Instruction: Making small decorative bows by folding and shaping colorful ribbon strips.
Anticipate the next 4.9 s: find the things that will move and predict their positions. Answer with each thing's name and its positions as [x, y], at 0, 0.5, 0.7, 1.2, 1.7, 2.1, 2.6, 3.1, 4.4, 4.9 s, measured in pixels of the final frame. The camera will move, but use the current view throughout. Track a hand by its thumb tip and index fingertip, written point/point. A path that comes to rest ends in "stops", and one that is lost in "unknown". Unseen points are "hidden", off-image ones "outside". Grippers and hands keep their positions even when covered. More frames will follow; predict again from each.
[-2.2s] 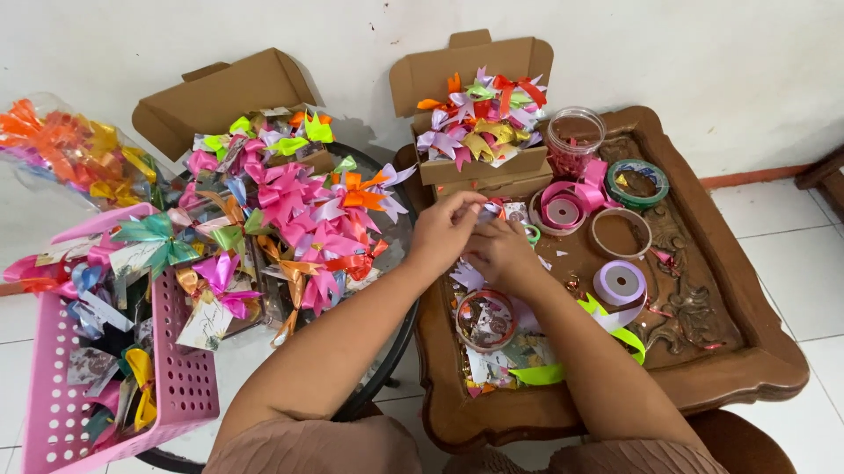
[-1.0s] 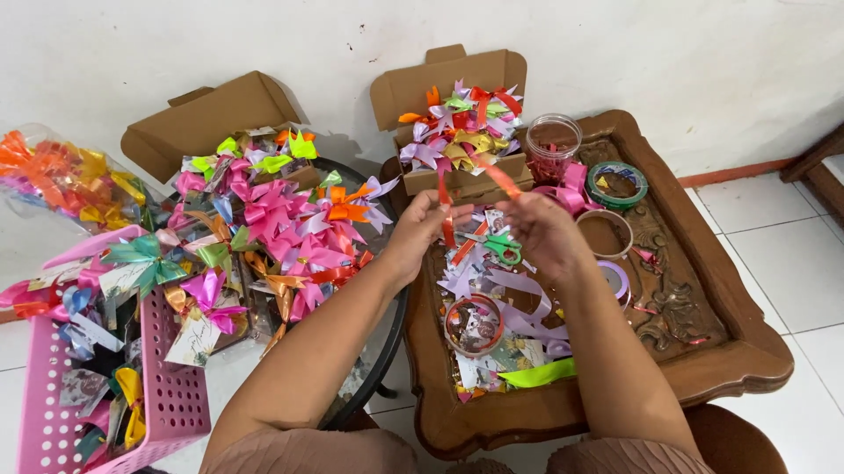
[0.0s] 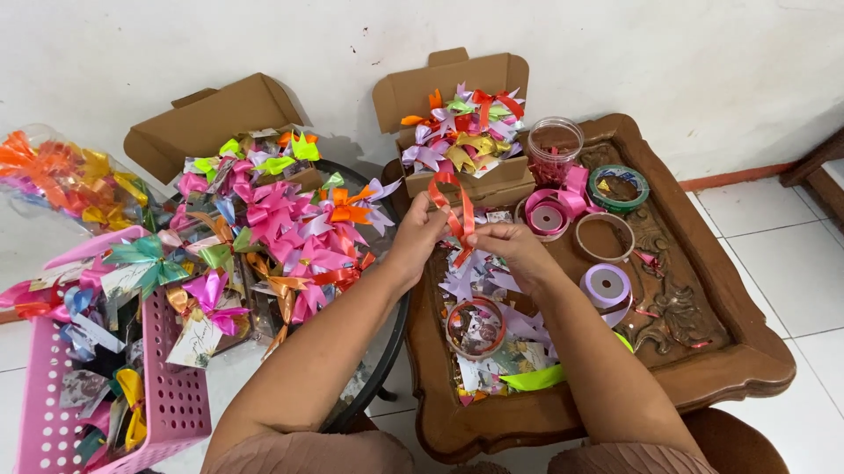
red-orange ribbon strip: [456, 211] [459, 219] [459, 214] [458, 206] [457, 209] [460, 212] [461, 211] [463, 213] [484, 229] [475, 227]
left hand: [447, 205]/[448, 199] [465, 222]/[468, 214] [453, 217]/[460, 211] [460, 217]/[464, 215] [461, 222]/[459, 215] [463, 226]/[461, 214] [464, 230]/[463, 214] [469, 231]/[470, 218] [472, 252]/[470, 248] [469, 243]/[470, 237]
right hand: [471, 242]/[469, 241] [471, 238]/[470, 237] [472, 236]/[472, 234] [469, 237]/[470, 235] [491, 217]/[483, 218] [479, 236]/[479, 229] [479, 235]/[477, 228] [472, 235]/[474, 233] [507, 206]/[507, 192] [499, 213]/[495, 206]

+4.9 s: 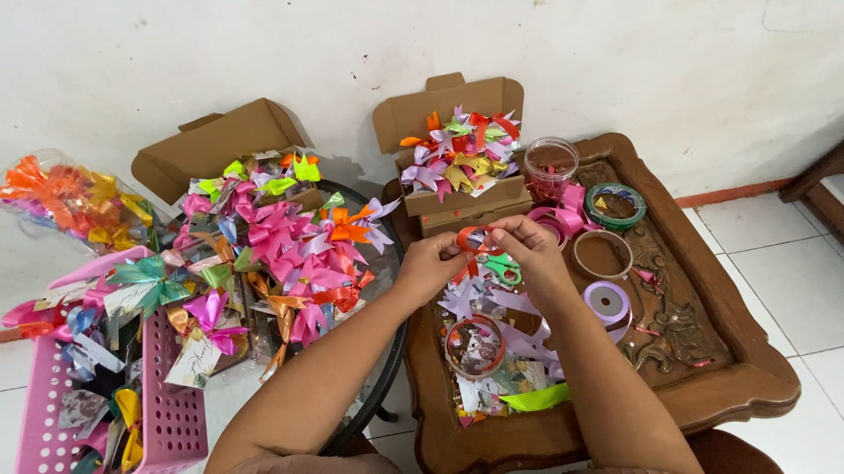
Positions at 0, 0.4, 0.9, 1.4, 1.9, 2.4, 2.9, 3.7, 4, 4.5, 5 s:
red-orange ribbon strip: [473, 245] [467, 244] [465, 246] [476, 243] [463, 234] [463, 229] [463, 237] [462, 239] [461, 229] [464, 228] [468, 236]
left hand: [467, 261]/[468, 254] [462, 255]/[464, 247] [461, 249]/[461, 243] [458, 253]/[463, 249] [462, 250]/[463, 251] [462, 248]/[462, 247] [466, 251]/[465, 247] [473, 257]/[467, 247] [466, 246]/[463, 246] [461, 244]/[458, 244] [468, 257]/[466, 258]
right hand: [496, 232]/[493, 224] [482, 250]/[482, 233] [481, 250]/[481, 241] [492, 233]/[484, 229] [479, 248]/[477, 237] [473, 254]/[469, 248] [473, 253]/[471, 251] [471, 260]/[472, 258] [473, 254]/[472, 254] [477, 251]/[478, 249] [473, 248]/[476, 243]

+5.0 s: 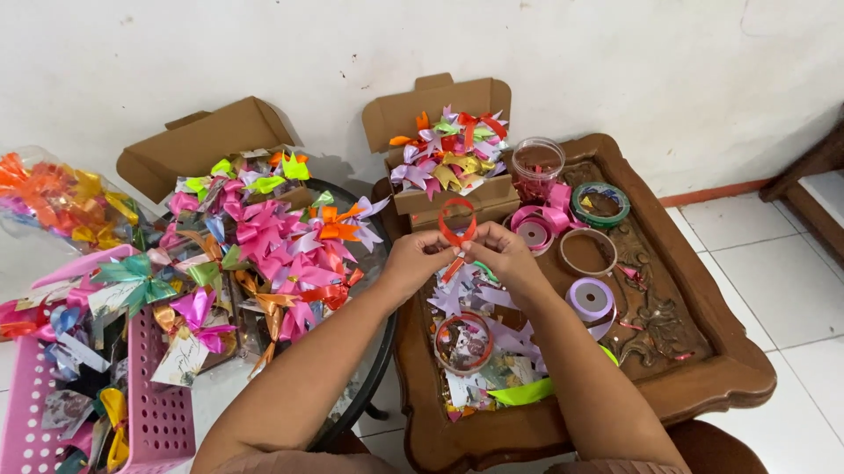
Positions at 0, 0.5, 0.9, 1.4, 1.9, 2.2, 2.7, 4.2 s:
red-orange ribbon strip: [458, 233] [453, 233] [455, 234] [460, 251] [461, 249] [456, 254] [452, 257] [456, 249]
right hand: [462, 245]/[465, 240] [466, 244]/[468, 242] [464, 243]/[466, 244] [486, 220]/[473, 228] [470, 242]/[473, 242] [467, 258]/[468, 254] [465, 265]/[468, 262] [462, 260]/[461, 244]

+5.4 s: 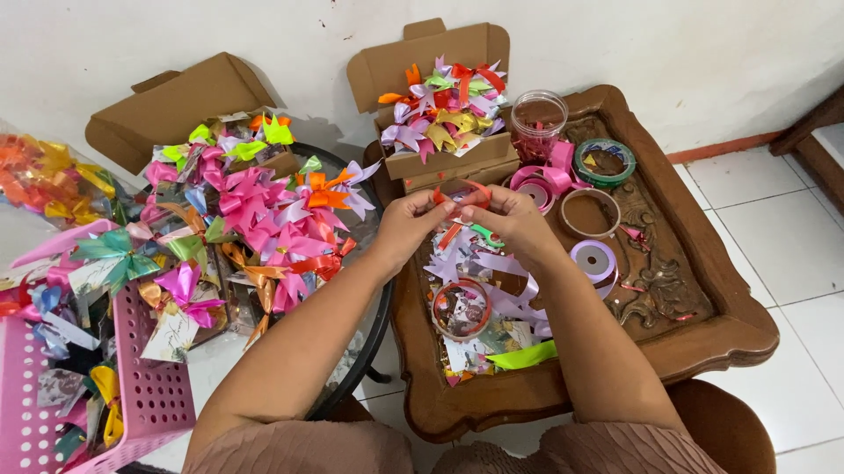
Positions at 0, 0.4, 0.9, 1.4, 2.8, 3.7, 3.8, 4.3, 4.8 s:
red-orange ribbon strip: [460, 204] [461, 186] [461, 192] [457, 198] stops
right hand: [466, 215]/[467, 204] [496, 182]/[493, 192] [479, 193]/[479, 192] [456, 214]/[467, 209] [474, 203]/[477, 207] [460, 206]/[465, 202] stops

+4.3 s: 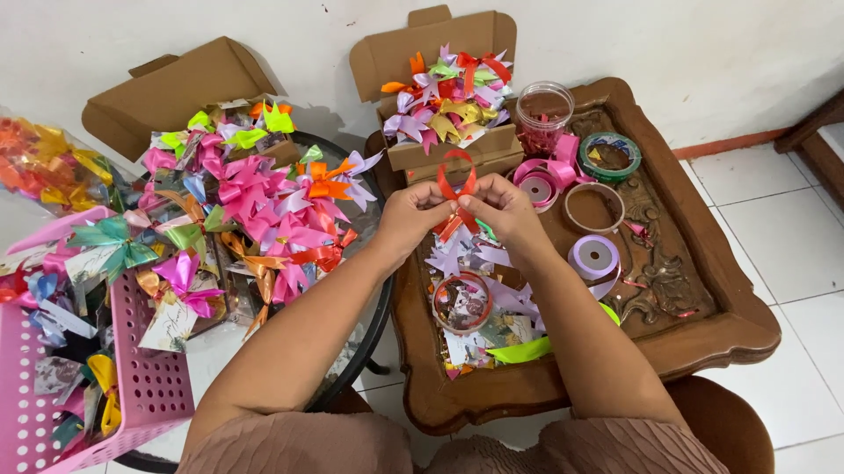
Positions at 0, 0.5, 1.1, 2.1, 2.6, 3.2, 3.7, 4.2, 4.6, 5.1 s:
red-orange ribbon strip: [458, 192] [457, 193] [452, 188] [474, 206] [469, 210] [457, 216] [458, 212] stops
left hand: [456, 207]/[456, 201] [458, 208]/[455, 203] [454, 202]/[452, 198] [462, 228]/[460, 223] [459, 229]/[458, 221] [457, 217]/[460, 206] [460, 218]/[461, 206] [461, 209]/[461, 200] [451, 206]/[453, 199] [448, 210]/[453, 203]
right hand: [459, 198]/[465, 192] [461, 196]/[465, 194] [495, 242]/[491, 236] [504, 182]/[496, 181] [481, 196]/[480, 192] [468, 213]/[471, 202] [462, 207]/[467, 198] [463, 204]/[466, 197] [495, 182]/[485, 180] [484, 191]/[479, 166]

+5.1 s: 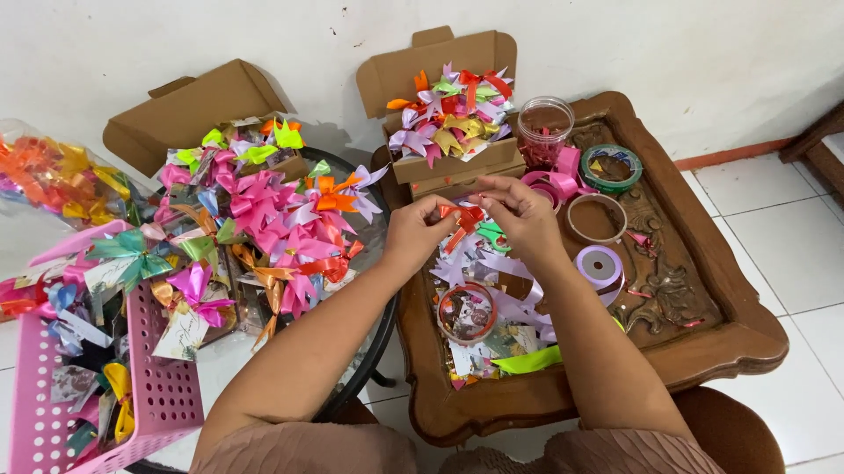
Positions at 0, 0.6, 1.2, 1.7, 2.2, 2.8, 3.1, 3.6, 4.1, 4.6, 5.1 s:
red-orange ribbon strip: [463, 219] [459, 221] [455, 223] [453, 215] [450, 207] [448, 207] [459, 218] [465, 228] [461, 230] [450, 221] [449, 220]
left hand: [451, 221]/[455, 215] [455, 225]/[458, 214] [455, 225]/[457, 216] [446, 216]/[451, 206] [440, 207]/[445, 197] [447, 204]/[447, 192] [458, 216]/[458, 203] [461, 230]/[462, 221] [463, 236]/[466, 226] [456, 225]/[461, 217] [451, 224]/[457, 212]
right hand: [485, 203]/[481, 178] [471, 208]/[469, 203] [465, 210]/[464, 212] [471, 204]/[470, 205] [463, 214]/[465, 215] [452, 212]/[450, 211] [459, 218]/[462, 208] [473, 223]/[473, 221] [465, 225]/[465, 222] [459, 220]/[460, 209] [459, 224]/[457, 221]

